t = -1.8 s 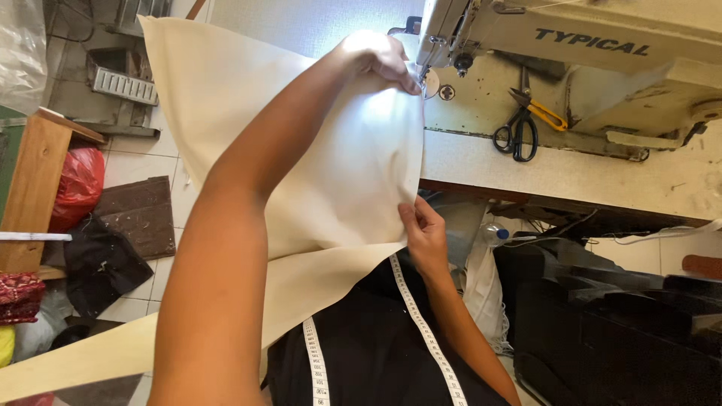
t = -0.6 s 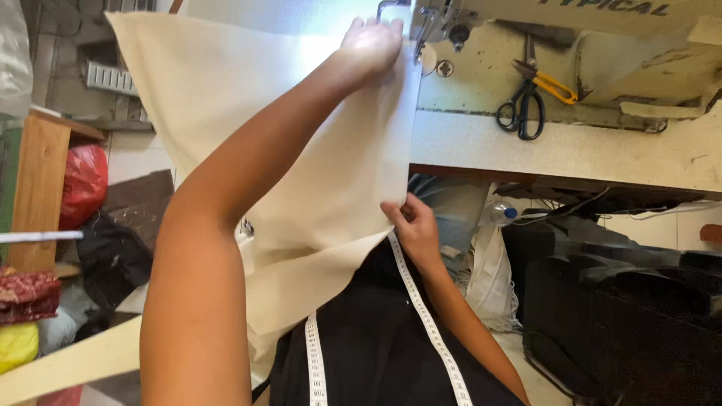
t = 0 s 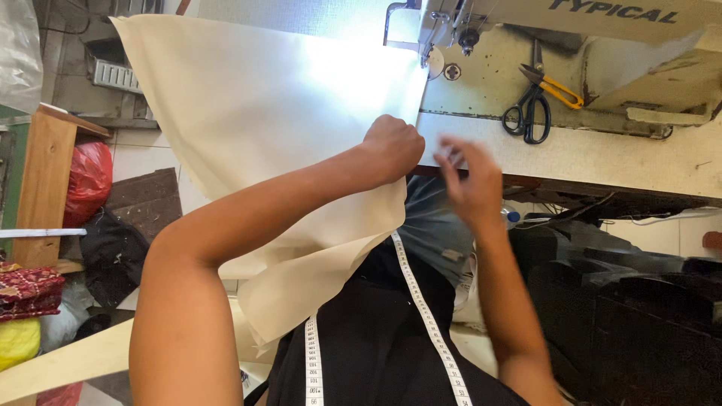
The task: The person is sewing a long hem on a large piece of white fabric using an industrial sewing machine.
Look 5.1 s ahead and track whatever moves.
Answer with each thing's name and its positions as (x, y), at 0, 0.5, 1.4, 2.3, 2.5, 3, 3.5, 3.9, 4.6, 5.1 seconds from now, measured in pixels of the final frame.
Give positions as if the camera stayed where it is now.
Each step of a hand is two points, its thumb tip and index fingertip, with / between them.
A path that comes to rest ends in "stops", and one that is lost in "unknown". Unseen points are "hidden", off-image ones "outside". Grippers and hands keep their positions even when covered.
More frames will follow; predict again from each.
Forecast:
large white fabric: (288, 152) (286, 148) (281, 143) (290, 140) (288, 123) (284, 108) (272, 133) (280, 132) (281, 121) (278, 125)
left hand: (411, 154)/(397, 154) (420, 147)/(408, 136) (408, 115)/(415, 94) (417, 96)/(421, 72) (420, 97)/(429, 70) (419, 90)/(427, 64) (411, 94)/(418, 67) (414, 91)/(419, 70) (339, 254)/(322, 221) (305, 234)/(325, 213)
right hand: (428, 157)/(427, 155) (418, 141)/(414, 139) (419, 113)/(416, 115) (542, 70)/(531, 65) unknown

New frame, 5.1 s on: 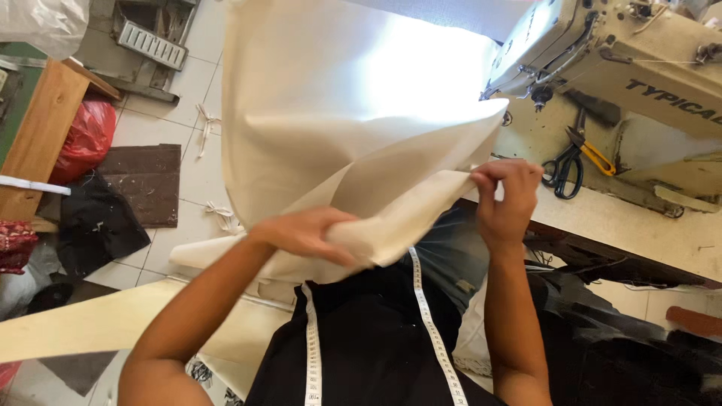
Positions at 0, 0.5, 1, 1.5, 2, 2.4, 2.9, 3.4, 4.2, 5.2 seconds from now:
large white fabric: (344, 135) (358, 145) (354, 147) (351, 147) (339, 146) (335, 147) (342, 150) (355, 153) stops
left hand: (348, 246)/(365, 228) (496, 235)/(508, 216) (518, 221)/(550, 189) (514, 241)/(510, 223) (495, 215)/(486, 197) (475, 222)/(465, 203) (476, 213)/(466, 204) (472, 208)/(463, 196) (478, 214)/(475, 198) (467, 209)/(460, 199)
right hand: (468, 172)/(476, 173) (526, 286)/(526, 226) (496, 238)/(518, 224) (507, 254)/(533, 232) (500, 219)/(499, 210) (496, 217)/(498, 212) (492, 224)/(493, 222) stops

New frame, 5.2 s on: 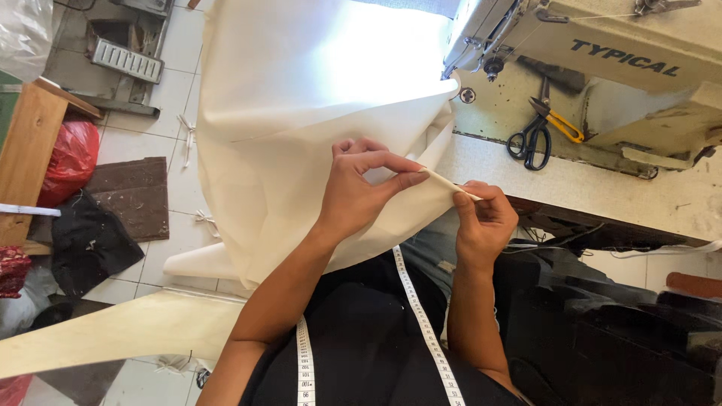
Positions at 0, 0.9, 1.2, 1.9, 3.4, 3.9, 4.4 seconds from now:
large white fabric: (310, 135) (329, 130) (323, 135) (315, 144) (320, 143) (321, 167) (277, 141)
yellow thread snips: (560, 122) (560, 122) (557, 110) (485, 192) (526, 138) (546, 134) (562, 130)
left hand: (425, 177)/(418, 168) (439, 181)/(436, 172) (450, 191)/(447, 185) (448, 195)/(449, 192) (450, 197)/(450, 196) (435, 239)/(436, 237) (284, 267)/(295, 261)
right hand: (456, 191)/(462, 190) (499, 158)/(485, 171) (543, 111)/(562, 90) (465, 201)/(481, 193) (506, 137)/(513, 146) (464, 125)/(466, 109) (259, 175)/(268, 169)

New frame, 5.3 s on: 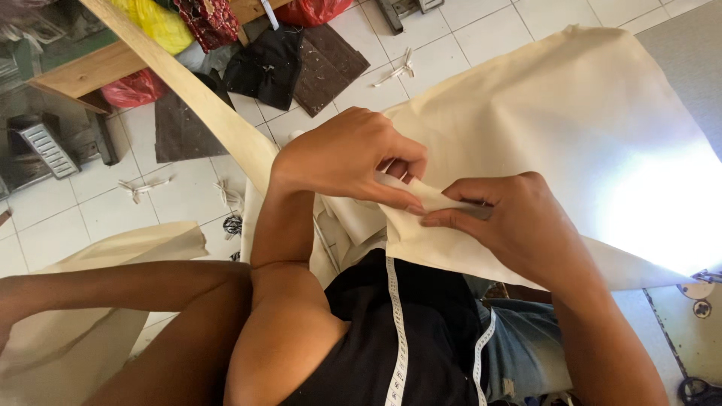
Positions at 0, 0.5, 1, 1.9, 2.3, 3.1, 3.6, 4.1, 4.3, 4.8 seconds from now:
large white fabric: (541, 164) (555, 199) (587, 227) (568, 228) (573, 232) (573, 225) (584, 216) (593, 206) (604, 188) (613, 191)
left hand: (420, 211)/(396, 184) (425, 231)/(387, 212) (429, 256)/(405, 241) (615, 146)/(631, 106) (629, 314)/(680, 314) (623, 318)/(661, 309) (661, 314)/(691, 305) (699, 302)/outside (710, 292)/outside (709, 285)/outside
right hand: (425, 220)/(453, 224) (678, 271)/(665, 251) (653, 278)/(656, 278) (650, 350)/(645, 343) (651, 351)/(645, 346) (640, 344)/(633, 340) (657, 330)/(656, 328) (679, 313)/(685, 309) (695, 307)/(705, 303) outside

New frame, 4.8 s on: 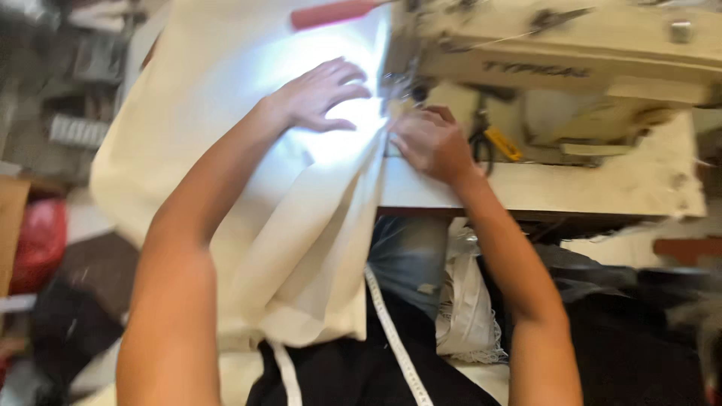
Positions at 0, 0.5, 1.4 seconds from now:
large white fabric: (248, 158) (259, 136) (262, 172)
left hand: (355, 130)/(370, 95) (361, 124)/(373, 93) (348, 227)/(340, 204)
right hand: (397, 136)/(394, 127) outside (371, 224)/(375, 212)

